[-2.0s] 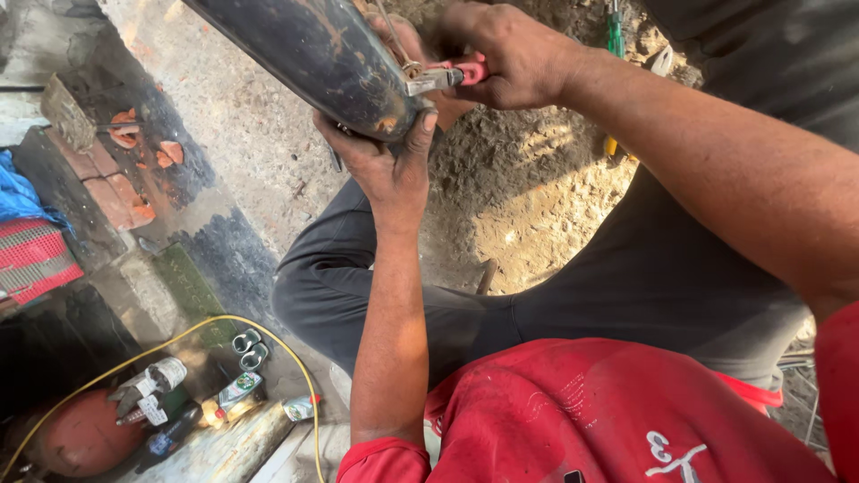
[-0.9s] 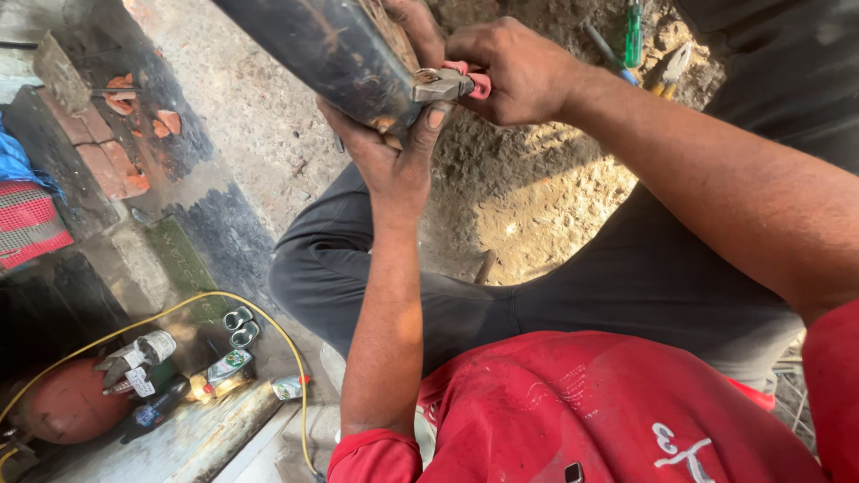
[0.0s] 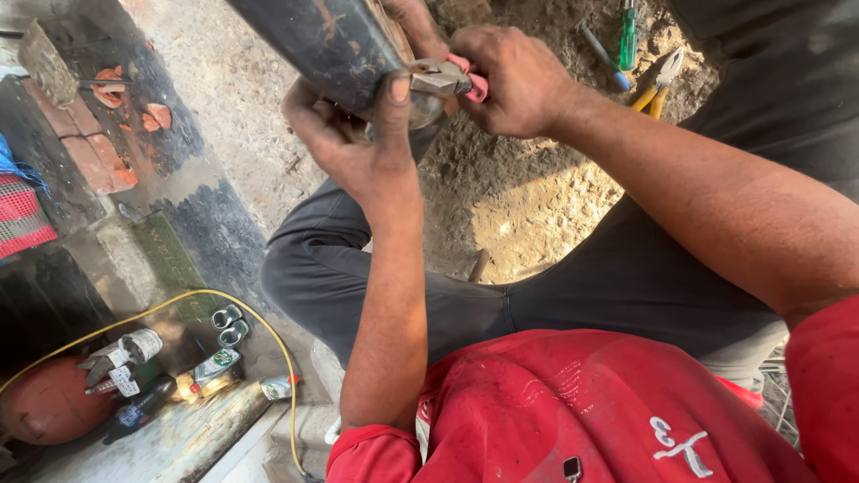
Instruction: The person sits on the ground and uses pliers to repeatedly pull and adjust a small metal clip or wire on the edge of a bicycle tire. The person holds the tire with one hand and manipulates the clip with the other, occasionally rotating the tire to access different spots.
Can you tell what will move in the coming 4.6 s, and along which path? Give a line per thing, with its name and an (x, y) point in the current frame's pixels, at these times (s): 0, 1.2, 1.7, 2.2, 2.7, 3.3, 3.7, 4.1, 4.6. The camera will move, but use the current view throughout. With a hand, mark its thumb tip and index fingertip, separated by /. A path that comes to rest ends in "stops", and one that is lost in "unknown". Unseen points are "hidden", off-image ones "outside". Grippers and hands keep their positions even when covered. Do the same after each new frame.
black bicycle mudguard and wheel: (333, 48) (342, 63) (342, 63) (342, 65) (348, 70) (354, 72) (346, 73) (358, 89) (382, 99)
red-handled pliers: (456, 79) (460, 78) (474, 68) (468, 56) (481, 58) (482, 55) (477, 57) (487, 61) (482, 71)
small metal wire clip: (416, 67) (414, 63) (422, 71) (405, 51) (411, 53) (416, 51) (412, 59) hidden hidden
left hand: (411, 90)/(328, 73) (398, 94)/(362, 72) (402, 98)/(368, 72) (386, 103)/(358, 69) (367, 117)/(350, 76) (372, 122)/(358, 79) (364, 119)/(359, 77) (292, 106)/(333, 93) (306, 92)/(330, 65)
right hand: (465, 89)/(464, 70) (453, 104)/(450, 69) (430, 87)/(442, 73) (421, 76)/(423, 64) (430, 71)/(443, 70) (432, 64)/(443, 75) (429, 69)/(439, 72) (427, 66)/(435, 74) (429, 69)/(426, 77)

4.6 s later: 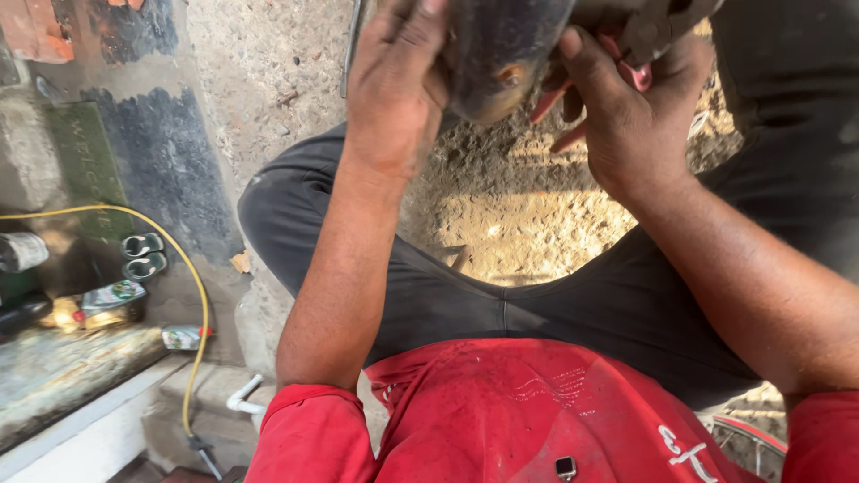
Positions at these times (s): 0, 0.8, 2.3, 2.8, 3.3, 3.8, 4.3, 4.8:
black bicycle mudguard and wheel: (507, 51) (515, 34) outside outside outside outside outside outside
red-handled pliers: (631, 56) (628, 38) (589, 20) (576, 66) (562, 51) (567, 49) (609, 34) (565, 56)
small metal wire clip: hidden hidden hidden hidden (539, 2) (536, 6) (578, 10) (590, 16)
left hand: (428, 13)/outside (450, 28)/(492, 21) (542, 53)/(512, 3) (537, 55)/(510, 13) (552, 56)/(521, 11) (549, 63)/(519, 19) (533, 68)/(508, 25) (540, 72)/(521, 25)
right hand: (577, 35)/(564, 43) (570, 27)/(555, 31) (548, 47)/(565, 11) (559, 105)/(551, 54) (545, 65)/(550, 26) (545, 69)/(541, 50) (600, 51)/(598, 39) outside

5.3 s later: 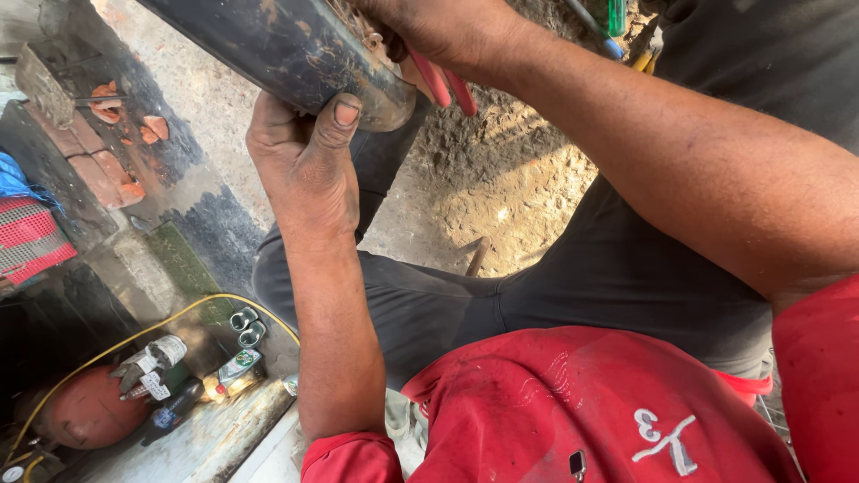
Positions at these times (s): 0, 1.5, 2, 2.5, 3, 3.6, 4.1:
black bicycle mudguard and wheel: (282, 51) (282, 44) (257, 37) (255, 42) (253, 61) (279, 66) (281, 66)
red-handled pliers: (438, 75) (462, 86) (436, 2) (432, 10) (430, 80) (412, 28) (401, 38)
left hand: (350, 111)/(324, 77) (361, 106)/(324, 65) (359, 115)/(273, 28) (370, 119)/(324, 58) (371, 113)/(315, 68) (371, 94)/(304, 63) (365, 95)/(294, 58)
right hand: outside/(372, 38) (380, 10)/outside (394, 36)/(387, 27) (400, 57)/(385, 29) (368, 52)/(375, 49) (390, 53)/(374, 35) (382, 56)/(384, 54)

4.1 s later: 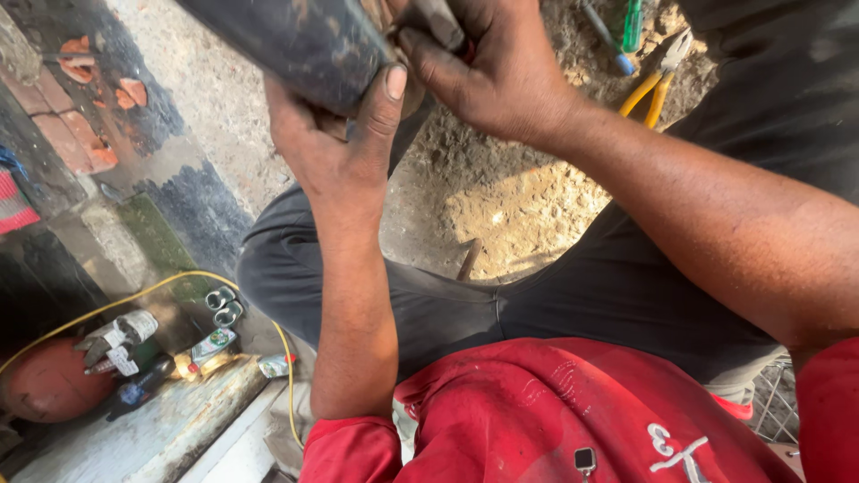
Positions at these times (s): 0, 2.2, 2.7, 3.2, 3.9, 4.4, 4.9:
black bicycle mudguard and wheel: (302, 46) (254, 46) (261, 39) (288, 38) (288, 40) (284, 40) (286, 47)
red-handled pliers: (446, 30) (540, 170) stops
left hand: (394, 86)/(314, 37) (327, 31)/(155, 28) (359, 23)/(168, 10) (365, 13)/outside (366, 7)/outside (386, 24)/(188, 0) (384, 24)/(196, 4)

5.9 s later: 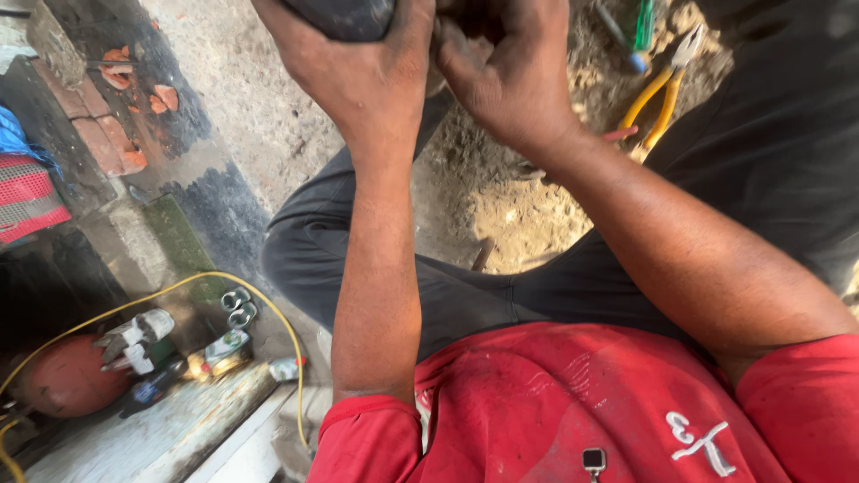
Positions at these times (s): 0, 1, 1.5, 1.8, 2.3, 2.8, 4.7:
black bicycle mudguard and wheel: (344, 16) (344, 15) (351, 15) (348, 22) (352, 21) (359, 26) (365, 31)

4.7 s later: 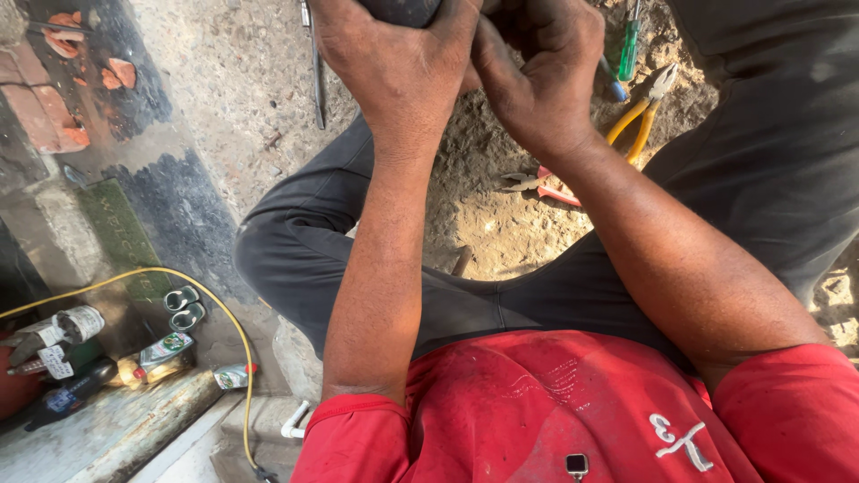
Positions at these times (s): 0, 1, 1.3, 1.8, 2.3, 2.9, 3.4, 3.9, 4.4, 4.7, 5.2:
black bicycle mudguard and wheel: (400, 11) outside outside outside outside outside (387, 1) (466, 62) (411, 25) outside outside
red-handled pliers: (542, 182) (542, 182) (542, 182) (542, 182) (542, 182) (542, 182) (542, 182) (542, 182) (542, 182) (555, 167) (484, 99)
left hand: outside outside outside outside outside outside outside outside (464, 2)/outside outside (404, 10)/outside
right hand: (470, 14)/(474, 12) (474, 30)/(478, 10) (469, 28)/(478, 8) (471, 32)/(477, 12) (468, 34)/(480, 15) (475, 27)/(481, 17) (475, 33)/(483, 21) (504, 44)/(514, 38) (525, 156)/(527, 130) (516, 200)/(508, 178) (453, 82)/(477, 21)

